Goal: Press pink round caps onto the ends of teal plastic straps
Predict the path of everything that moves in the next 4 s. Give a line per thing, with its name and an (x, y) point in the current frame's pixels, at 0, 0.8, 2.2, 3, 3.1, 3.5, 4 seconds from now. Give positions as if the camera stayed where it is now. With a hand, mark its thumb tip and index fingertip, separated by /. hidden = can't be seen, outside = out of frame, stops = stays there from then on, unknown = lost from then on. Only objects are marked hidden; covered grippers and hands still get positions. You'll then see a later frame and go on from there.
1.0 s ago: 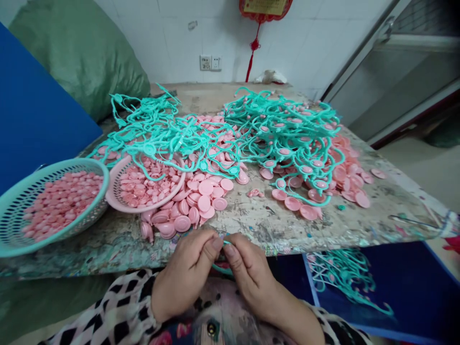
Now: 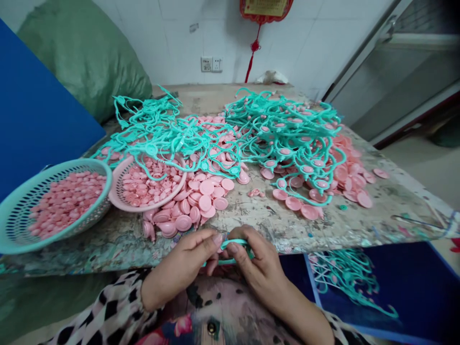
teal Y-shaped plastic strap with pink tips: (229, 253) (223, 278) hidden hidden hidden hidden (212, 271)
left hand: (223, 235)/(218, 260) (220, 234)/(224, 252) (220, 264)/(236, 246) (221, 249)/(234, 237) (224, 246)/(233, 236) (229, 243)/(235, 236) (227, 242)/(230, 241)
right hand: (233, 245)/(229, 250) (230, 244)/(222, 229) (212, 271)/(203, 261) (212, 258)/(207, 248) (212, 257)/(209, 250) (213, 255)/(210, 251) (213, 249)/(209, 242)

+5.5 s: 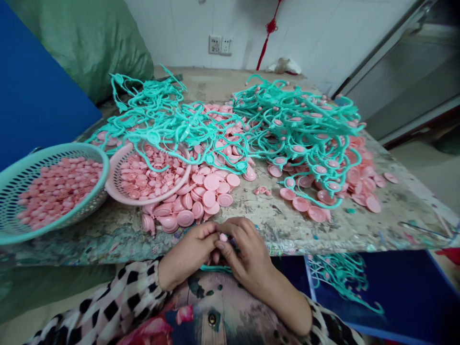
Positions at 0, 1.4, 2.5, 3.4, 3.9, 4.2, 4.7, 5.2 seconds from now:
teal Y-shaped plastic strap with pink tips: (217, 268) (225, 265) (244, 282) (241, 277) (241, 277) (240, 276) (238, 273) (238, 272)
left hand: (230, 234)/(233, 237) (228, 228)/(231, 240) (239, 253)/(239, 258) (241, 250)/(240, 255) (240, 252)/(238, 259) (239, 251)/(237, 258) (239, 249)/(236, 258) (238, 250)/(234, 255)
right hand: (222, 241)/(216, 230) (231, 232)/(228, 227) (247, 240)/(247, 235) (241, 238)/(238, 232) (240, 238)/(238, 233) (239, 237)/(236, 232) (236, 236)/(234, 231) (236, 234)/(233, 230)

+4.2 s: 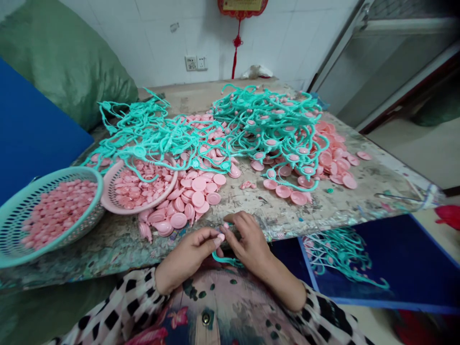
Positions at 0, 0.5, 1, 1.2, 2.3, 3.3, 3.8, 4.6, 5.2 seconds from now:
teal Y-shaped plastic strap with pink tips: (228, 261) (227, 259) (226, 259) (226, 258) (226, 257) (226, 256) (226, 255) (224, 251) (224, 250)
left hand: (224, 238)/(225, 247) (224, 237)/(224, 247) (224, 238)/(223, 244) (223, 238)/(222, 246) (225, 234)/(222, 246) (223, 235)/(221, 244) (223, 233)/(222, 240) (217, 228)/(218, 235) (224, 228)/(222, 237)

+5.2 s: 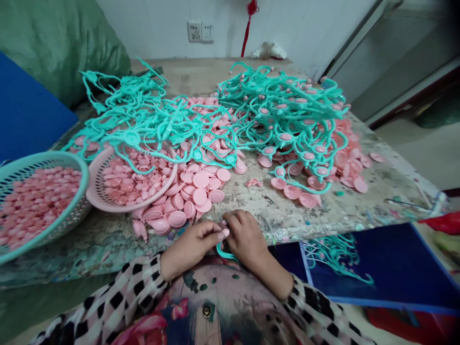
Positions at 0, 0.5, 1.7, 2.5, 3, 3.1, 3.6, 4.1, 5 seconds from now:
teal Y-shaped plastic strap with pink tips: (226, 255) (227, 257) (236, 269) (264, 287) (239, 240) (234, 237) (229, 227) (246, 240) (211, 204)
left hand: (229, 234)/(225, 242) (229, 234)/(222, 242) (220, 250)/(219, 255) (227, 249)/(225, 254) (209, 212)/(211, 211) (208, 212)/(210, 208) (229, 235)/(232, 230) (235, 245)/(245, 246) (223, 216)/(223, 214)
right hand: (226, 227)/(222, 218) (224, 226)/(222, 218) (226, 228)/(223, 223) (262, 228)/(269, 245) (243, 193)/(247, 210) (239, 188)/(242, 205) (248, 179)/(244, 189) (235, 226)/(221, 222) (261, 187)/(255, 184)

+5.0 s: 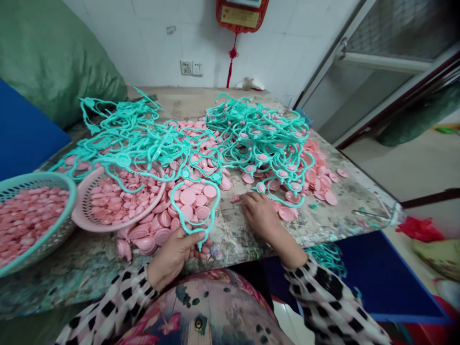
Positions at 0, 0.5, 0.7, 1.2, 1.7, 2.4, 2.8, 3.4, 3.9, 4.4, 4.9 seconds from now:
teal Y-shaped plastic strap with pink tips: (196, 220) (198, 223) (202, 221) (204, 204) (215, 201) (226, 198) (220, 202) (216, 202) (230, 215) (303, 95) (263, 114)
small pink plastic cap: (236, 199) (247, 200) (243, 202) (232, 209) (214, 219) hidden hidden hidden hidden hidden hidden
left hand: (207, 232)/(208, 230) (200, 232)/(205, 232) (206, 228)/(207, 229) (205, 214)/(211, 212) (216, 206)/(220, 213) (235, 213)/(241, 203) (229, 213)/(230, 206) (224, 216)/(220, 201) (215, 256)/(221, 248) (211, 251)/(218, 243) (211, 252)/(218, 244)
right hand: (244, 203)/(239, 200) (246, 201)/(241, 199) (240, 227)/(238, 232) (237, 226)/(232, 225) (223, 222)/(213, 216) (230, 216)/(232, 188) (223, 213)/(217, 203) (228, 217)/(219, 205) (242, 226)/(238, 212) (322, 97)/(315, 108) (279, 122)/(278, 110)

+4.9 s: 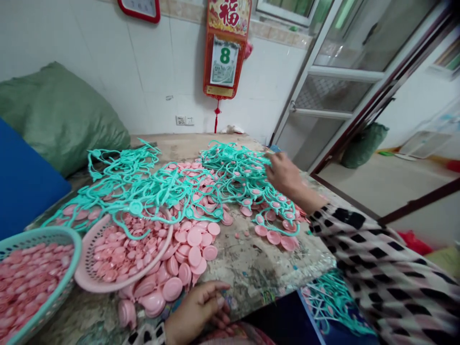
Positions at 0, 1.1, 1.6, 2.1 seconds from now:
teal Y-shaped plastic strap: (201, 205) (182, 197) (137, 195) (155, 184)
left hand: (227, 299)/(231, 289) (224, 306)/(234, 292) stops
right hand: (264, 166)/(262, 157) (189, 187)/(193, 185) (147, 203)/(140, 196) (172, 177)/(171, 175)

